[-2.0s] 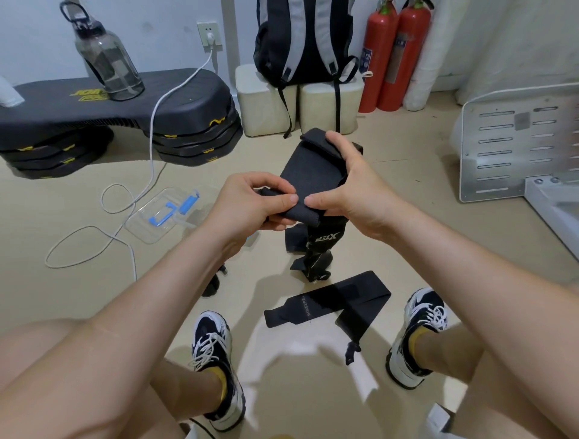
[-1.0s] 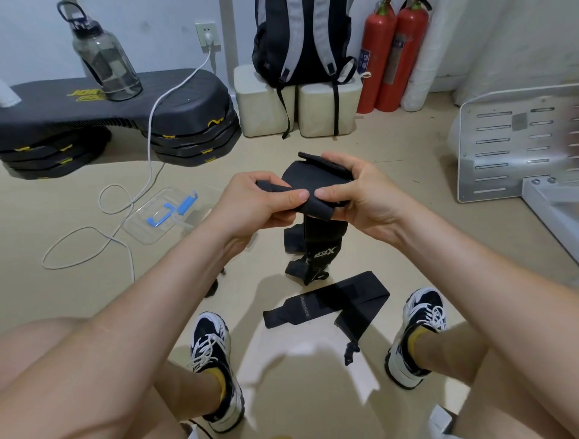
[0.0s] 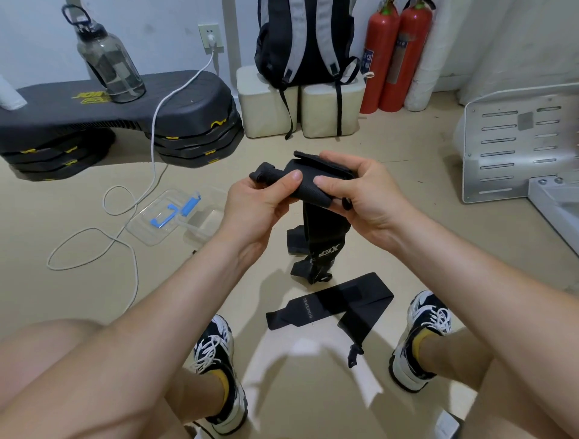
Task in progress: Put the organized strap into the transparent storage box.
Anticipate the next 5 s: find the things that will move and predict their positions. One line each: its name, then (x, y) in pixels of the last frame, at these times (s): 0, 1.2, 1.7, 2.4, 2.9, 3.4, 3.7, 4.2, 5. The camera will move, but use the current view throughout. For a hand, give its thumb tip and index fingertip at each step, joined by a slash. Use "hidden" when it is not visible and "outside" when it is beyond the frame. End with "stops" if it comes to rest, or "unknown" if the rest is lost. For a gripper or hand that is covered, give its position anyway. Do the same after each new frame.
black XTEP wrist wrap: (317, 194) (318, 194) (315, 203) (309, 204) (304, 219) (320, 226) (319, 227) (307, 213) (311, 223)
left hand: (298, 175)/(292, 176) (263, 179)/(288, 162) (296, 195)/(298, 181) (292, 191)/(295, 182) (284, 185)/(263, 184) (329, 214)/(312, 193) (317, 204)/(311, 193) (291, 181)/(306, 202) (307, 169)/(309, 200)
right hand: (313, 183)/(318, 157) (320, 185)/(319, 151) (323, 176)/(310, 169) (334, 194)/(309, 176) (295, 208)/(287, 194) (320, 186)/(316, 196) (310, 182)/(307, 203) (311, 187)/(310, 195) (308, 183)/(300, 198)

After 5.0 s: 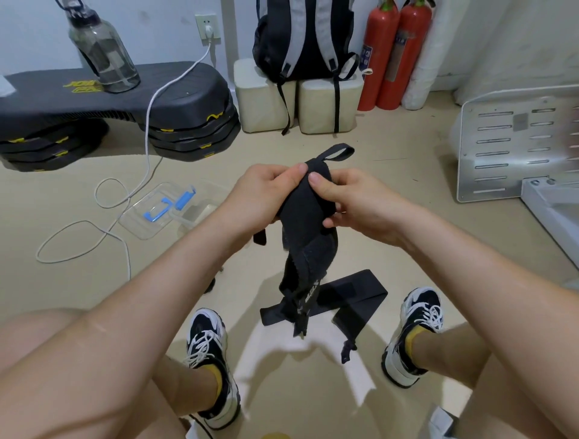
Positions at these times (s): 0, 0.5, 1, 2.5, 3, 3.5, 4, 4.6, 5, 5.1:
black XTEP wrist wrap: (308, 217) (320, 205) (315, 210) (312, 188) (332, 216) (314, 208) (319, 202) (311, 219) (314, 217) (319, 218)
left hand: (304, 162)/(306, 194) (295, 219)/(313, 164) (290, 187)/(313, 167) (303, 161)/(307, 162) (323, 197)/(314, 176) (319, 200)/(315, 179) (314, 210)/(312, 168) (312, 217)/(314, 199) (316, 226)/(318, 197) (321, 228)/(317, 196)
right hand: (305, 177)/(297, 192) (320, 170)/(315, 183) (315, 174)/(317, 169) (324, 170)/(317, 142) (321, 166)/(311, 162) (311, 182)/(315, 170) (305, 166)/(340, 191) (311, 211)/(312, 184) (309, 192)/(345, 207) (308, 197)/(341, 210)

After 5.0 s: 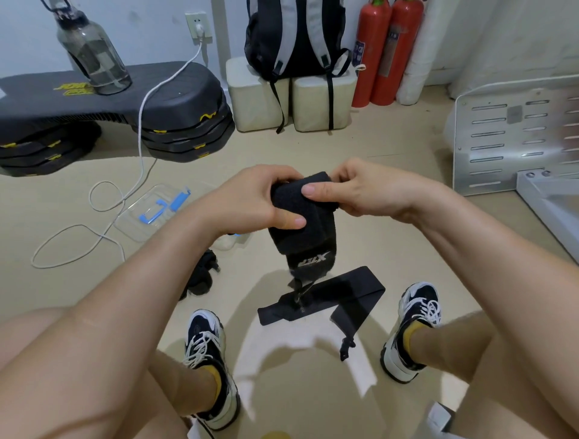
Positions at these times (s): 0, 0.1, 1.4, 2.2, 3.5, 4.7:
black XTEP wrist wrap: (305, 215) (311, 216) (303, 197) (311, 188) (346, 169) (342, 190)
left hand: (307, 225)/(309, 195) (313, 226)/(309, 194) (285, 143)/(310, 166) (301, 169)/(315, 186) (330, 239)/(328, 227) (320, 227)/(306, 238)
right hand: (299, 191)/(335, 204) (298, 195)/(332, 207) (300, 153)/(296, 174) (302, 184)/(303, 171) (359, 158)/(357, 116) (367, 172)/(367, 135)

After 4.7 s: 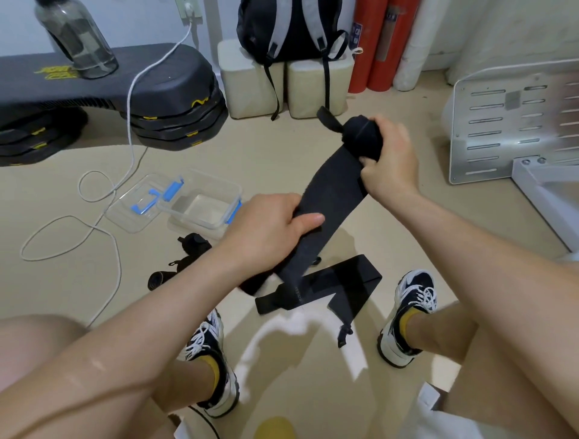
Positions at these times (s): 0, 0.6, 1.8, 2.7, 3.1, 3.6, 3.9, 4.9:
black XTEP wrist wrap: (342, 177) (294, 172) (306, 179) (304, 194) (314, 189) (302, 188) (303, 186) (303, 182)
left hand: (320, 215)/(305, 226) (279, 225)/(263, 195) (306, 146)/(310, 157) (303, 141)/(302, 158) (309, 155)/(318, 157) (306, 142)/(309, 164) (307, 152)/(314, 163) (319, 159)/(309, 150)
right hand: (367, 158)/(367, 119) (305, 178)/(287, 131) (307, 182)/(293, 128) (303, 179)/(293, 139) (317, 139)/(327, 162) (311, 153)/(312, 162) (314, 155)/(320, 134) (315, 138)/(319, 166)

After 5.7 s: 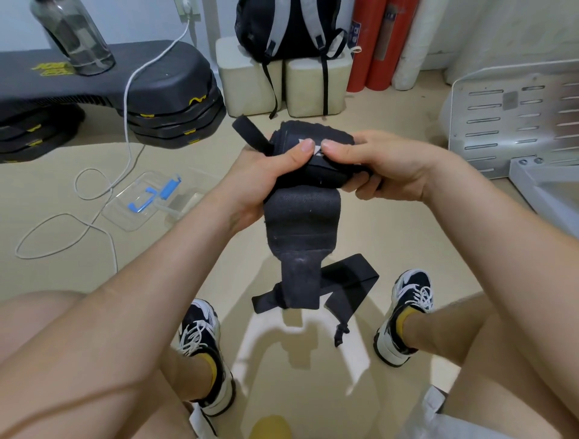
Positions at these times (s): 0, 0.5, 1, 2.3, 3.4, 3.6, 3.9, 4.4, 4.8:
black XTEP wrist wrap: (308, 177) (317, 153) (323, 151) (299, 164) (308, 159) (296, 160) (292, 160) (296, 172) (301, 160)
left hand: (309, 147)/(314, 145) (311, 178)/(307, 175) (306, 206)/(324, 166) (280, 145)/(289, 131) (285, 140)/(289, 153) (268, 134)/(281, 142) (267, 142)/(267, 132) (278, 153)/(273, 150) (278, 137)/(278, 125)
right hand: (317, 145)/(329, 162) (318, 153)/(321, 123) (325, 158)/(328, 112) (300, 160)/(299, 162) (313, 191)/(307, 132) (300, 192)/(300, 137) (303, 187)/(294, 136) (297, 170)/(302, 157) (300, 168)/(303, 134)

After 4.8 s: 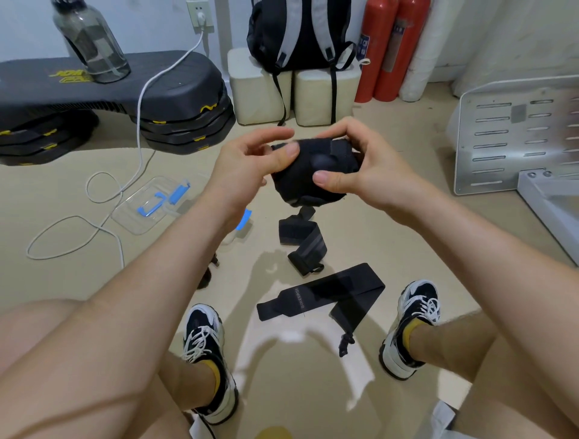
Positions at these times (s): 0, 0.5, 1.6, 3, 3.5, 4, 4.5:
black XTEP wrist wrap: (313, 170) (316, 172) (308, 177) (229, 261) (221, 257) (215, 257) (215, 257)
black wrist strap with gray stripes: (304, 241) (304, 241) (304, 241) (304, 241) (304, 241) (304, 241) (287, 224)
black wrist strap with small lettering: (333, 289) (333, 289) (333, 289) (333, 289) (333, 289) (337, 290) (350, 248)
left hand: (292, 147)/(291, 135) (309, 142)/(314, 143) (301, 136)/(303, 122) (226, 275)/(222, 249) (220, 266)/(216, 239) (305, 277)/(301, 251) (287, 207)/(289, 213)
right hand: (312, 178)/(317, 144) (312, 167)/(309, 157) (297, 156)/(293, 169) (278, 266)/(275, 251) (310, 284)/(311, 263) (326, 306)/(319, 276) (342, 243)/(344, 248)

